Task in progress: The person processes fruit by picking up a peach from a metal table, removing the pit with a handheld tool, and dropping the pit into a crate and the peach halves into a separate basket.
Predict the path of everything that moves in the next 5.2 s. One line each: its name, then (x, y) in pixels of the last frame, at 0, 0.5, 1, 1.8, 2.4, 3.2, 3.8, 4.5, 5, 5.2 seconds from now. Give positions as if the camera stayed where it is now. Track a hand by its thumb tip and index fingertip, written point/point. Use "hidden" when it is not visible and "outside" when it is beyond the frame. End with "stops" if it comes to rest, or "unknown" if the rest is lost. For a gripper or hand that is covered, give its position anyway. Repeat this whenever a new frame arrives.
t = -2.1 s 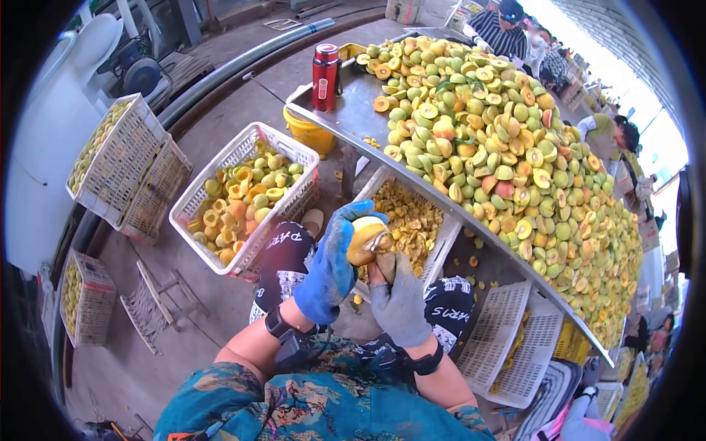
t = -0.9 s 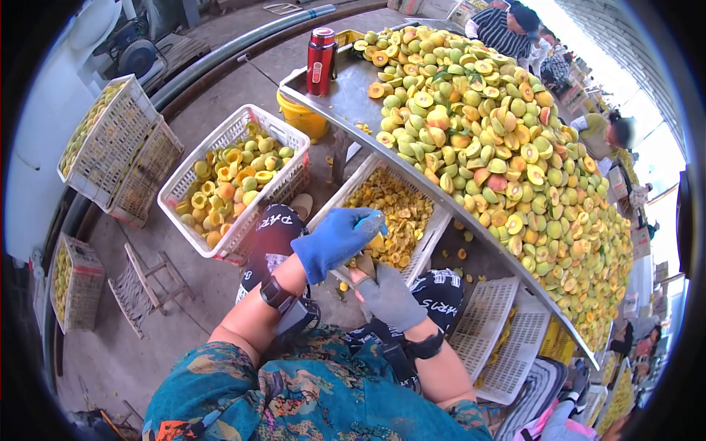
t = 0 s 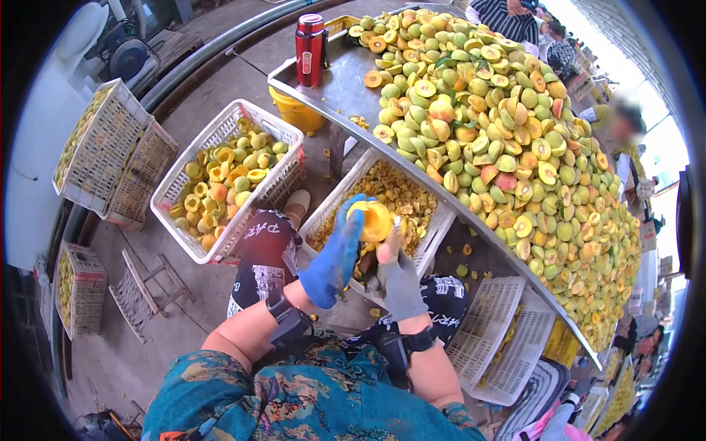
wooden-handled pitting tool: (392, 243) (392, 236) (383, 243) (412, 221) (407, 228) (392, 267) (336, 308) (334, 291) (362, 286) (364, 290)
yellow-orange peach half: (372, 222) (362, 225) (359, 231) hidden hidden hidden hidden hidden hidden hidden
yellow-green peach half: hidden hidden hidden hidden (363, 134) (208, 236) (297, 287) (320, 271) (364, 265) (364, 268)
left hand: (359, 214)/(364, 201) (346, 204)/(362, 208) (366, 219)/(364, 210) (387, 135)/(376, 121) (357, 144)/(362, 116) (206, 231)/(211, 197) (269, 263)/(326, 240) (286, 221)/(344, 249) (368, 227)/(379, 264) (375, 227)/(383, 269)
right hand: (385, 244)/(369, 253) (388, 244)/(387, 237) (380, 246)/(388, 235) (406, 225)/(411, 224) (402, 235)/(413, 224) (376, 284)/(399, 262) (319, 327)/(343, 303) (319, 308)/(342, 289) (348, 303)/(358, 304) (357, 301)/(356, 310)

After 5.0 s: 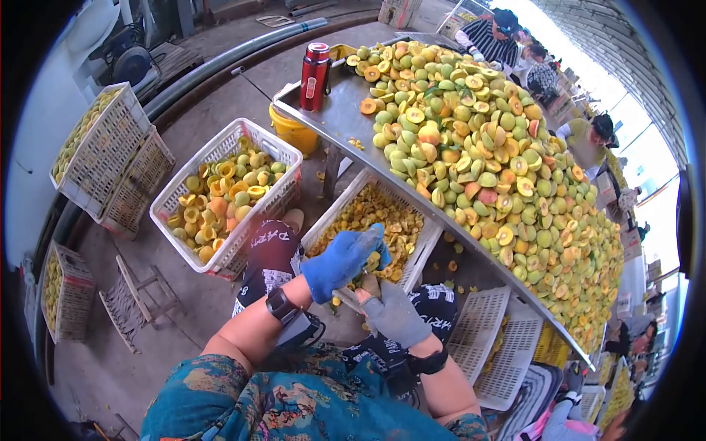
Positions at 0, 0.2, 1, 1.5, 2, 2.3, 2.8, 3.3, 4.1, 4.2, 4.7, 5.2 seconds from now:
wooden-handled pitting tool: (368, 281) (371, 282) (393, 246) (404, 242) (410, 244) (394, 247) (386, 251) (404, 243) (403, 227) (405, 225) (408, 234) (348, 266)
yellow-green peach half: (371, 260) (371, 262) (376, 222) (388, 246) (371, 219) (367, 230) (362, 245) (364, 238) hidden hidden hidden hidden
yellow-green peach half: hidden hidden hidden hidden hidden hidden hidden hidden hidden hidden (384, 153) (339, 245)
left hand: (376, 225)/(382, 261) (382, 226)/(387, 264) (373, 215)/(376, 207) (387, 232)/(393, 233) (364, 202)/(378, 204) (357, 206)/(367, 217) (366, 228)/(362, 228) (364, 236)/(358, 222) (414, 147)/(426, 133) (408, 151)/(420, 139) (378, 145)/(384, 137) (320, 234)/(349, 215)
right hand: (358, 295)/(363, 299) (367, 290)/(364, 302) (388, 250)/(384, 252) (394, 246)/(402, 240) (409, 249)/(400, 256) (392, 255)/(391, 252) (383, 263)/(387, 252) (400, 247)/(401, 244) (404, 227)/(402, 230) (405, 226)/(403, 229) (396, 240)/(401, 237) (335, 277)/(352, 262)

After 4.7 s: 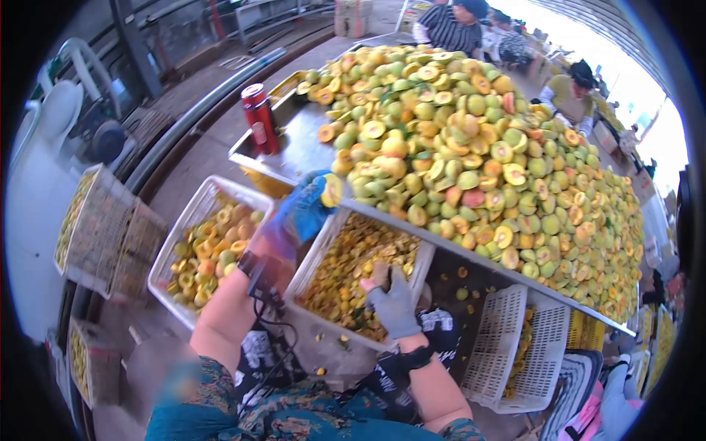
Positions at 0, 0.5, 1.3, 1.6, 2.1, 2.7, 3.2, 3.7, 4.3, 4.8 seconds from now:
wooden-handled pitting tool: (379, 271) (288, 337) (299, 356) (310, 359) (339, 331) (351, 289) (359, 286) (355, 281) (369, 269) (368, 321)
yellow-green peach half: (331, 191) (265, 324) (275, 343) (297, 344) (327, 287) (325, 287) (295, 269) hidden hidden hidden
orange peach half: hidden (333, 175) (333, 175) (333, 175) (333, 175) (333, 175) (333, 175) (333, 175) (342, 214) (364, 305)
left hand: (319, 185)/(328, 172) (239, 319)/(273, 289) (245, 329)/(287, 320) (289, 322)/(321, 337) (318, 279)/(336, 268) (316, 264)/(325, 263) (296, 256)/(300, 245) (330, 171)/(328, 157) (331, 191)/(350, 196) (353, 305)/(370, 279)
right hand: (365, 282)/(374, 274) (277, 350)/(293, 332) (283, 369)/(291, 352) (295, 371)/(310, 351) (350, 321)/(320, 338) (345, 298)/(351, 298) (356, 291)/(364, 290) (354, 288)/(363, 282) (360, 276)/(367, 271) (353, 331)/(362, 317)

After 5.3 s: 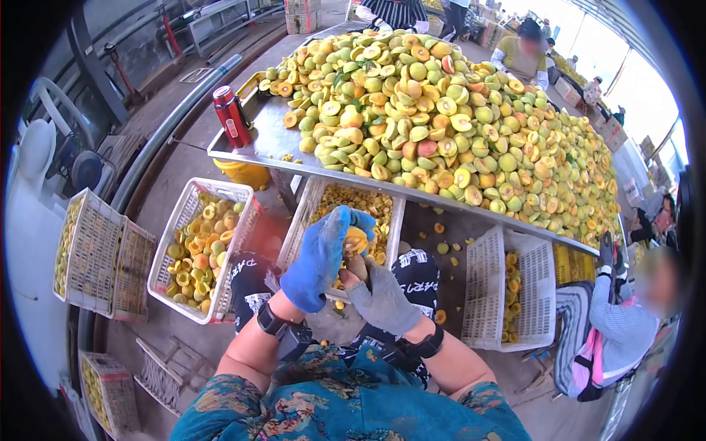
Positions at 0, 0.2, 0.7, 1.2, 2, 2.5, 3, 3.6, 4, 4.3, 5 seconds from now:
wooden-handled pitting tool: (355, 263) (358, 269) (354, 265) (352, 253) (342, 243) (342, 240) (365, 225) (352, 231) (332, 247) (349, 236) (359, 206)
orange peach half: (354, 241) (359, 246) (359, 242) (349, 235) (339, 226) (338, 227) (358, 211) (314, 212) (309, 245) (217, 228) hidden
left hand: (346, 213)/(368, 229) (351, 209)/(372, 239) (360, 207)/(370, 238) (343, 205)/(354, 223) (339, 202)/(349, 217) (337, 201)/(344, 218) (361, 186)/(360, 204) (297, 198)/(316, 201) (302, 235)/(312, 227) (210, 225)/(208, 209) (330, 143)/(329, 131)
right hand: (344, 274)/(347, 267) (350, 280)/(349, 292) (353, 263)/(348, 286) (348, 255)/(352, 273) (343, 248)/(346, 268) (341, 237)/(338, 263) (367, 221)/(362, 235) (361, 222)/(340, 241) (329, 250)/(339, 255) (346, 236)/(355, 242) (361, 205)/(355, 226)

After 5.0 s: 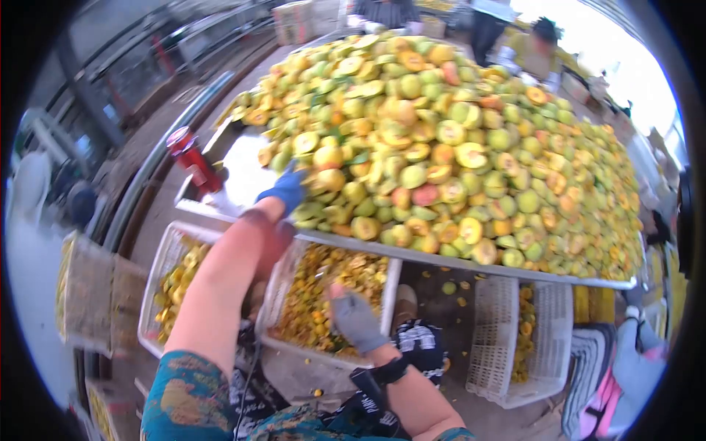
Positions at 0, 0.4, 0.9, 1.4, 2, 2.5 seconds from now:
wooden-handled pitting tool: (332, 286) (324, 292) (324, 290) (271, 353) (248, 411) (262, 413)
yellow-green peach half: hidden hidden hidden (241, 314) (209, 419) (227, 418)
left hand: (304, 191)/(304, 172) (290, 203)/(285, 194) (288, 208)/(278, 190) (220, 303)/(245, 290) (179, 413)/(216, 397) (183, 390)/(241, 403)
right hand: (333, 287)/(329, 307) (326, 292)/(323, 308) (320, 291)/(319, 303) (259, 365)/(273, 347) (241, 421)/(248, 404) (251, 429)/(272, 412)

